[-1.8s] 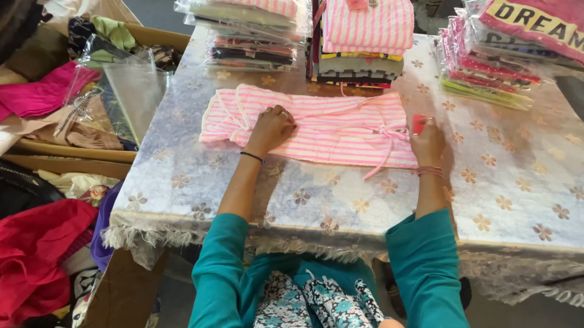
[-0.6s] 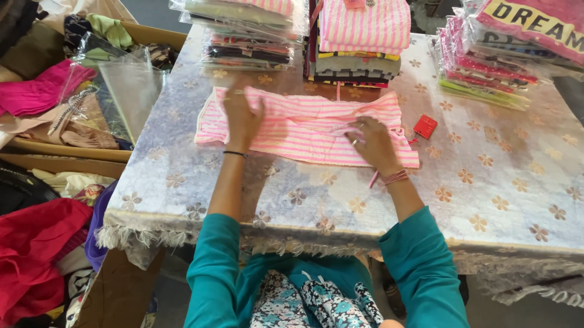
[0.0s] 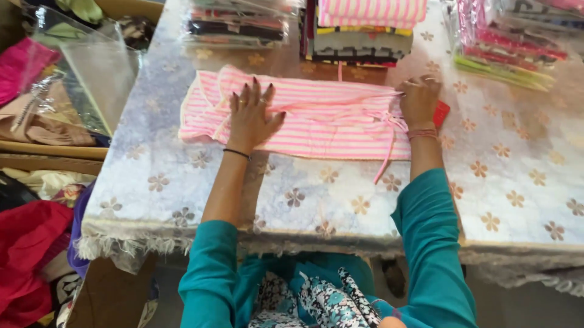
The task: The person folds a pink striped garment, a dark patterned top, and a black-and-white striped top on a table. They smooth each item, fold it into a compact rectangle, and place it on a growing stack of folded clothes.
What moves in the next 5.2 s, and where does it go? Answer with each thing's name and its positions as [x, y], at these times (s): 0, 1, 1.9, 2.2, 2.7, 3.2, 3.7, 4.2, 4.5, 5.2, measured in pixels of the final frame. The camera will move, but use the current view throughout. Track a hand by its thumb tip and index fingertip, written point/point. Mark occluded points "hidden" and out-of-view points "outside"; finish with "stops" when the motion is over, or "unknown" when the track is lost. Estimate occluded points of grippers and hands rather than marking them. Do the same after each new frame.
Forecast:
pink striped garment: [301, 117] [299, 125] [308, 117] [313, 124] [307, 125] [307, 125] [308, 121] [295, 115] [297, 108] [255, 114]
left hand: [283, 115]/[270, 85] [264, 114]/[256, 95] [236, 72]/[229, 71] [194, 61]/[180, 52] [252, 108]/[235, 85] [279, 108]/[260, 76] [343, 151]/[332, 107] [405, 145]/[409, 95] [403, 110]/[395, 97] [202, 104]/[206, 94]
right hand: [405, 89]/[401, 86] [329, 131]/[333, 104] [335, 135]/[337, 115] [337, 135]/[338, 115] [336, 133]/[337, 114] [337, 136]/[338, 117] [428, 94]/[428, 101] [450, 102]/[447, 107] [450, 100]/[450, 105] [435, 105]/[437, 106]

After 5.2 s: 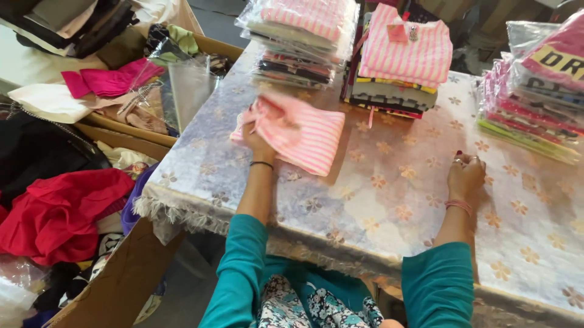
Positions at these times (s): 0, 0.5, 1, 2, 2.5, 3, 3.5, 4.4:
pink striped garment: [297, 133] [283, 126] [278, 128] [319, 159] [337, 178] [338, 171] [344, 167] [428, 35]
left hand: [257, 115]/[262, 108] [224, 107]/[234, 92] [209, 107]/[216, 101] [301, 174]/[293, 163] [304, 159]/[296, 163] [303, 146]/[291, 140] [324, 162]/[320, 132] [395, 30]/[390, 9]
right hand: [459, 157]/[462, 158] [441, 154]/[445, 156] [325, 141]/[325, 134] [356, 149]/[352, 144] [367, 170]/[377, 187] [371, 157]/[384, 149] [366, 165]/[379, 134] [458, 41]/[464, 21]

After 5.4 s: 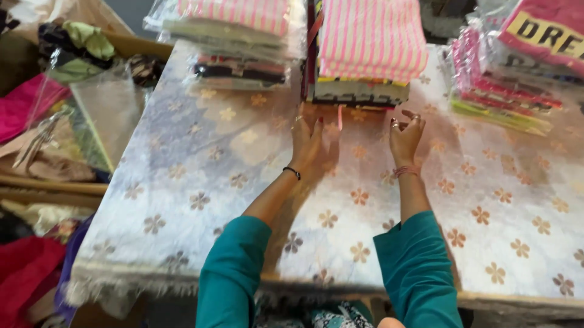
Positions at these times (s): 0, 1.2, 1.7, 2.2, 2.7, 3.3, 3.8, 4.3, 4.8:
dark patterned top: hidden hidden hidden outside outside outside outside outside [212, 124]
red garment: [26, 278] outside outside outside stops
left hand: [319, 121]/[304, 101] outside outside [5, 257]/outside outside [17, 233]/[11, 231] outside outside [308, 203]/[307, 177]
right hand: [395, 119]/[404, 111] [366, 137]/[372, 127] [363, 134]/[369, 122] [371, 134]/[370, 127] [371, 136]/[370, 129] [370, 132]/[370, 128] [369, 132]/[368, 130] [373, 135]/[371, 131] [362, 130]/[362, 121]

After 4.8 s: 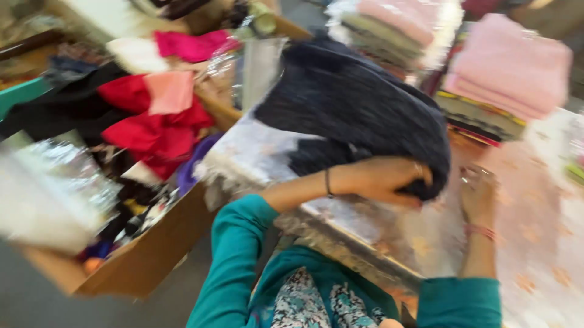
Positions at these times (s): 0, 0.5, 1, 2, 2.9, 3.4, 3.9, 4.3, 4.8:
dark patterned top: [365, 114] [406, 175] [433, 183] [475, 140] [426, 191] [477, 212] [477, 202] [424, 171] [410, 170]
left hand: [417, 206]/[422, 185] [380, 137]/[375, 131] [379, 170]/[379, 163] [342, 91]/[350, 87] [380, 217]/[394, 176] [364, 133]/[369, 129] [412, 94]/[399, 70] [374, 136]/[376, 101] [325, 148]/[334, 145]
right hand: [464, 177]/[466, 169] [464, 179]/[465, 170] [547, 197]/outside outside [439, 224]/[457, 182] outside outside [557, 167]/outside [473, 298]/[487, 265]

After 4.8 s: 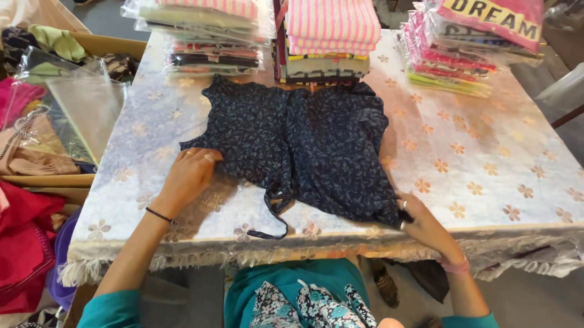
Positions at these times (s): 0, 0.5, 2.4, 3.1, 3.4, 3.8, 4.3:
dark patterned top: [301, 146] [306, 136] [352, 80] [426, 70] [516, 83] [293, 150] [293, 146]
left hand: [211, 164]/[219, 157] [203, 96]/[205, 89] unknown
right hand: [397, 225]/[394, 194] [411, 144]/[432, 123] [493, 57]/[515, 30] [562, 54]/[555, 46] [538, 172]/[554, 167] [258, 240]/[235, 222] [354, 177]/[355, 147]

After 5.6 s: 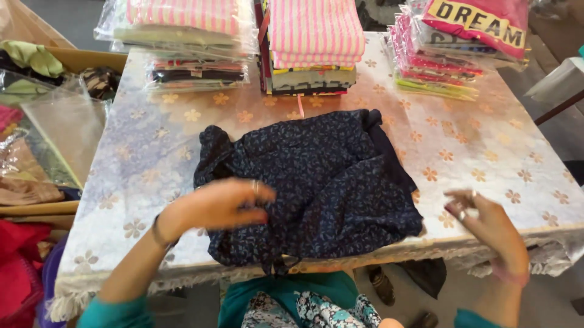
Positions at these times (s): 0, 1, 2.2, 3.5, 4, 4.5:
dark patterned top: [310, 187] [307, 165] [286, 135] [289, 141] [291, 144] [290, 147]
left hand: [264, 217]/[274, 199] [307, 180]/[299, 179] [259, 119]/[250, 85] [360, 225]/[362, 209] [299, 220]/[298, 210] [204, 174]/[206, 167]
right hand: [444, 207]/[444, 196] [314, 156]/[321, 133] [345, 123]/[357, 97] [403, 211]/[407, 204] [344, 216]/[348, 190] [366, 236]/[364, 225]

